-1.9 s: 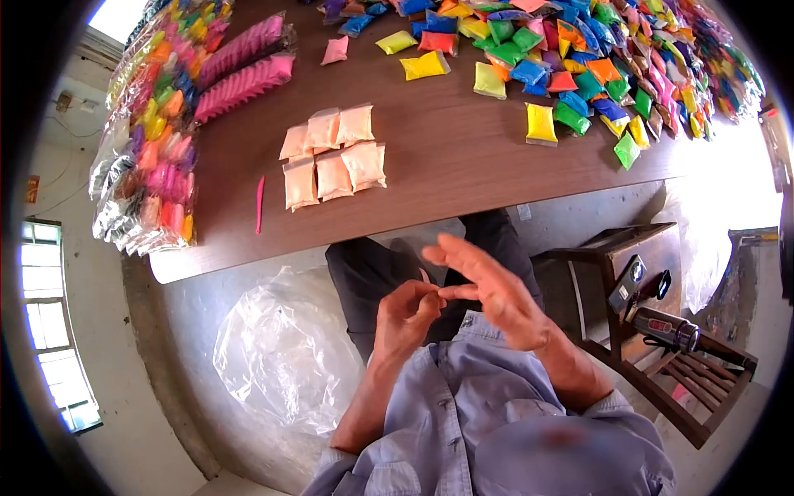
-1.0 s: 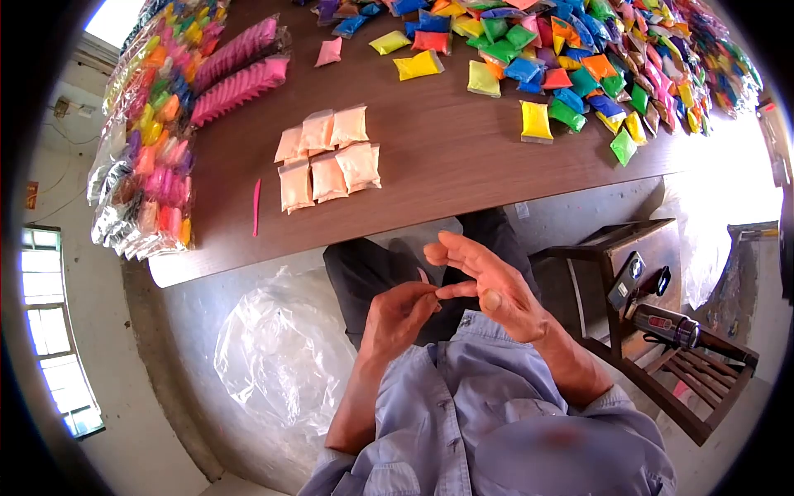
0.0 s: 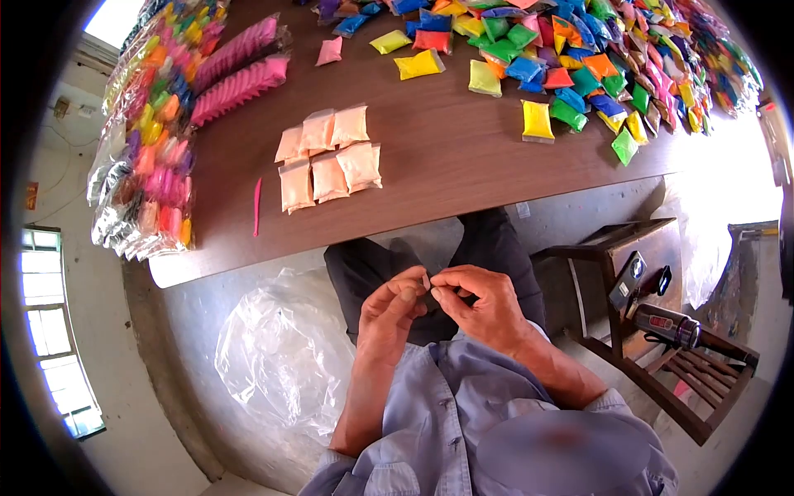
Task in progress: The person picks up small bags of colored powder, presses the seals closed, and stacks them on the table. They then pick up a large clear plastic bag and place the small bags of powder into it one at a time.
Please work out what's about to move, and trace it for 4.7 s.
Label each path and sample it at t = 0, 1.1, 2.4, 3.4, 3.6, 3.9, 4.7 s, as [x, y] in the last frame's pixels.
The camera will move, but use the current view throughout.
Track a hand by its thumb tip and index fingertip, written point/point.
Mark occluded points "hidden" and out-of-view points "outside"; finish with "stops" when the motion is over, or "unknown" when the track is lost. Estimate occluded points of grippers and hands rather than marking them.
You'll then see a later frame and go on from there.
left hand: [406, 290]/[413, 287] [434, 305]/[437, 287] [420, 296]/[413, 277] [402, 291]/[403, 270] [404, 292]/[401, 287] [401, 292]/[404, 293] [424, 295]/[424, 292]
right hand: [440, 291]/[438, 279] [444, 288]/[442, 282] [441, 294]/[442, 286] [468, 259]/[459, 277] [458, 263]/[450, 279] [451, 273]/[443, 272] [476, 264]/[468, 252]

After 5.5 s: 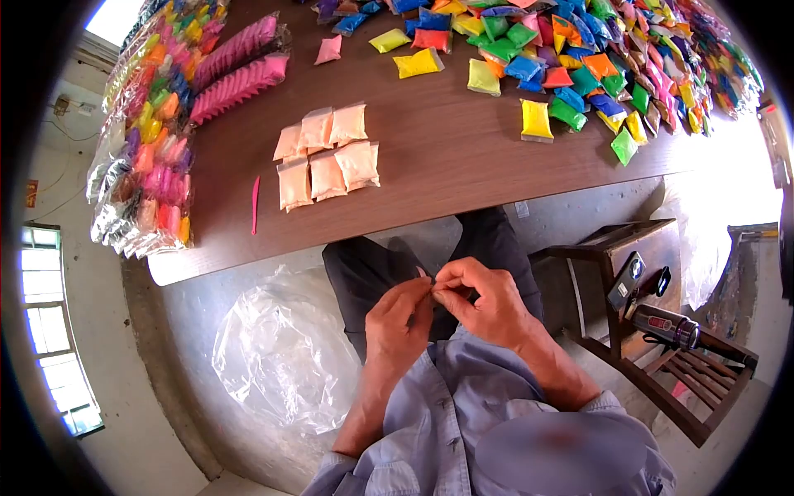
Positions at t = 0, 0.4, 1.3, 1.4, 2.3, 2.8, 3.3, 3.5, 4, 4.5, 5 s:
large translucent plastic sack: [287, 353] [287, 353] [287, 353] [287, 353] [287, 353] [287, 353] [287, 353] [287, 353] [289, 354] [283, 357] [273, 373]
left hand: [424, 296]/[428, 285] [420, 290]/[421, 283] [408, 287]/[421, 285] [408, 280]/[424, 260] [388, 277]/[419, 266] [344, 337]/[353, 322] [308, 389]/[299, 392] [320, 390]/[309, 390] [300, 407]/[285, 404] [272, 398]/[271, 400] [223, 420]/[224, 424]
right hand: [440, 292]/[444, 275] [441, 292]/[439, 278] [491, 248]/[456, 264] [471, 305]/[425, 267] [479, 266]/[435, 325] [466, 254]/[459, 251] [456, 255]/[449, 255] [449, 260]/[444, 260] [443, 263]/[438, 264] [448, 265]/[442, 266] [418, 277]/[410, 277]

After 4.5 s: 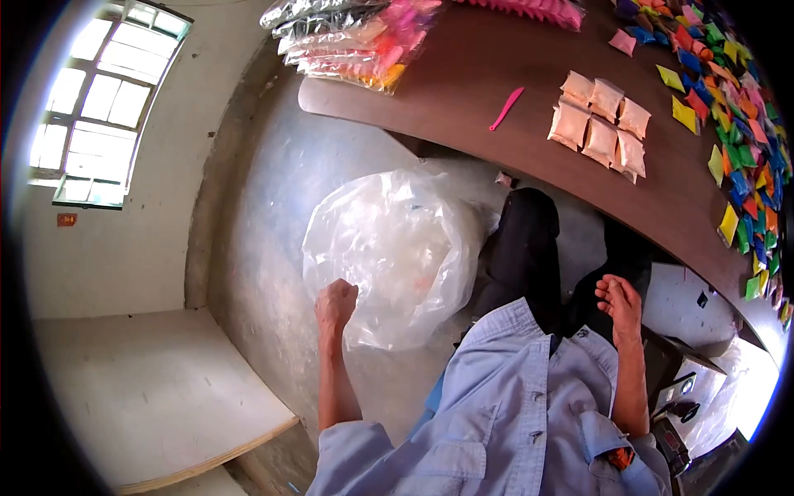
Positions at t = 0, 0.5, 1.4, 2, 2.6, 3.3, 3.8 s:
clear rectangular plastic bag: hidden hidden hidden [381, 273] [422, 289] [554, 249] [609, 275]
left hand: [351, 288]/[346, 289] [294, 282]/[291, 286] [404, 281]/[388, 276] [381, 265]/[373, 255] [401, 274]/[395, 275] [484, 274]/[461, 244] [618, 265]/[605, 277]
right hand: [613, 281]/[604, 277] [597, 273]/[587, 269] [592, 278]/[584, 275] [516, 276]/[511, 269] [429, 319]/[433, 271] [578, 279]/[554, 273] [613, 307]/[601, 299]

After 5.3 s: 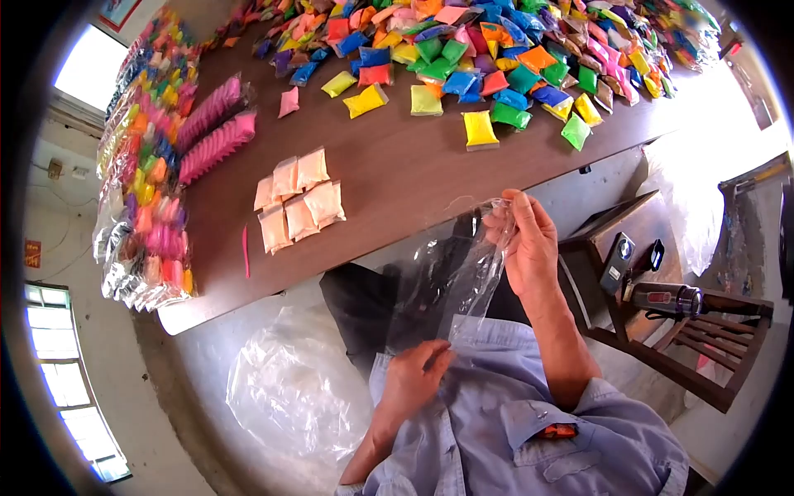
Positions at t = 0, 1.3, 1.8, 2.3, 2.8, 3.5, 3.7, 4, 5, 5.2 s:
clear rectangular plastic bag: [447, 283] [434, 301] [437, 301] [444, 269] [447, 270] [432, 243] [436, 241] [445, 232] [430, 241] [431, 239]
left hand: [451, 356]/[445, 344] [390, 277]/[395, 281] [391, 283]/[399, 288] [472, 354]/[477, 326] [476, 379]/[474, 368] [469, 348]/[462, 329] [475, 339]/[466, 316] [465, 333]/[455, 308] [446, 265]/[448, 228] [445, 244]/[442, 209]
right hand: [525, 198]/[506, 196] [459, 258]/[457, 237] [457, 245]/[454, 235] [498, 185]/[484, 180] [496, 174]/[481, 176] [480, 226]/[464, 215] [470, 267]/[455, 265] [476, 247]/[464, 250] [462, 266]/[466, 274] [462, 267]/[468, 272]

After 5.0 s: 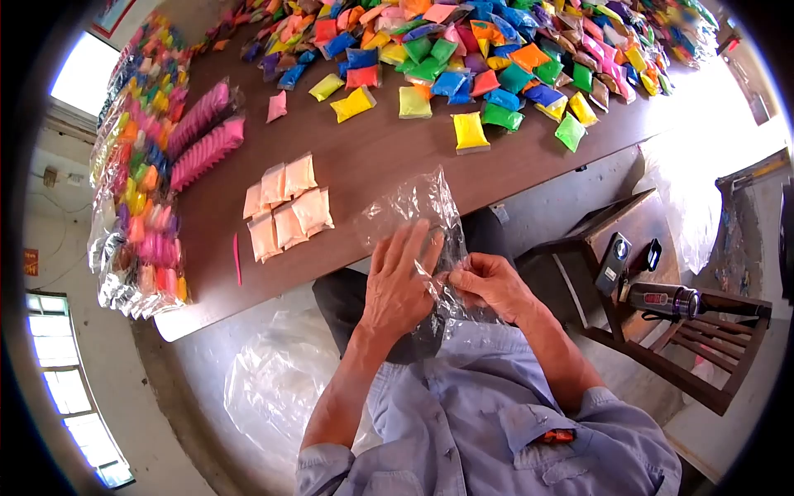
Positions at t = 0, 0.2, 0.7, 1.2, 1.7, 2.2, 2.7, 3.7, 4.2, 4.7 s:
clear rectangular plastic bag: [419, 248] [420, 247] [421, 233] [422, 191] [408, 148] [399, 134] [391, 152] [390, 133] [410, 125] [366, 130]
peach powder packet: [313, 212] [313, 212] [313, 212] [313, 212] [313, 212] [313, 212] [313, 212] [426, 174] [443, 188] [432, 186]
left hand: [436, 272]/[437, 236] [435, 251]/[431, 215] [414, 197]/[401, 162] [406, 144]/[377, 107] [433, 170]/[417, 127] [438, 188]/[422, 143] [332, 199]/[317, 184] [417, 178]/[410, 170] [423, 201]/[426, 183] [409, 199]/[413, 185]
right hand: [452, 273]/[457, 281] [452, 275]/[459, 279] [481, 269]/[471, 274] [486, 233]/[481, 233] [473, 196]/[478, 181] [464, 193]/[472, 178] [465, 194]/[473, 180] [466, 191]/[470, 180] [466, 179]/[471, 157] [439, 160]/[436, 145]

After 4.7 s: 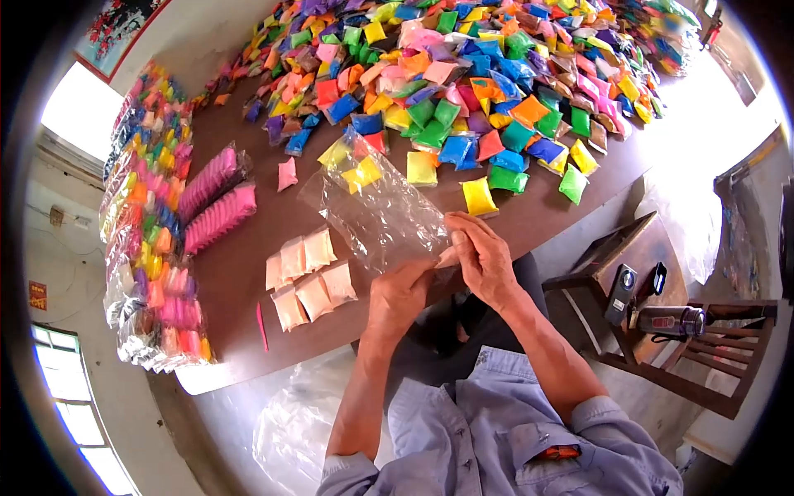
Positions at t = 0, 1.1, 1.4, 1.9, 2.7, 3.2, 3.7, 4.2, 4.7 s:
clear rectangular plastic bag: [382, 211] [383, 225] [385, 223] [381, 214] [382, 215] [383, 228] [384, 228] [380, 215] [385, 205]
peach powder packet: [339, 284] [339, 284] [346, 283] [428, 248] [437, 252] stops
peach powder packet: [314, 296] [314, 296] [314, 296] [314, 296] [314, 296] [314, 296] [322, 279] [425, 242] [430, 244]
left hand: [427, 273]/[430, 260] [343, 283]/[332, 268] [344, 285]/[333, 262] [418, 262]/[412, 255] [424, 267]/[426, 256] [318, 285]/[304, 276] [329, 288]/[310, 268] [417, 251]/[411, 243] [415, 253]/[416, 238]

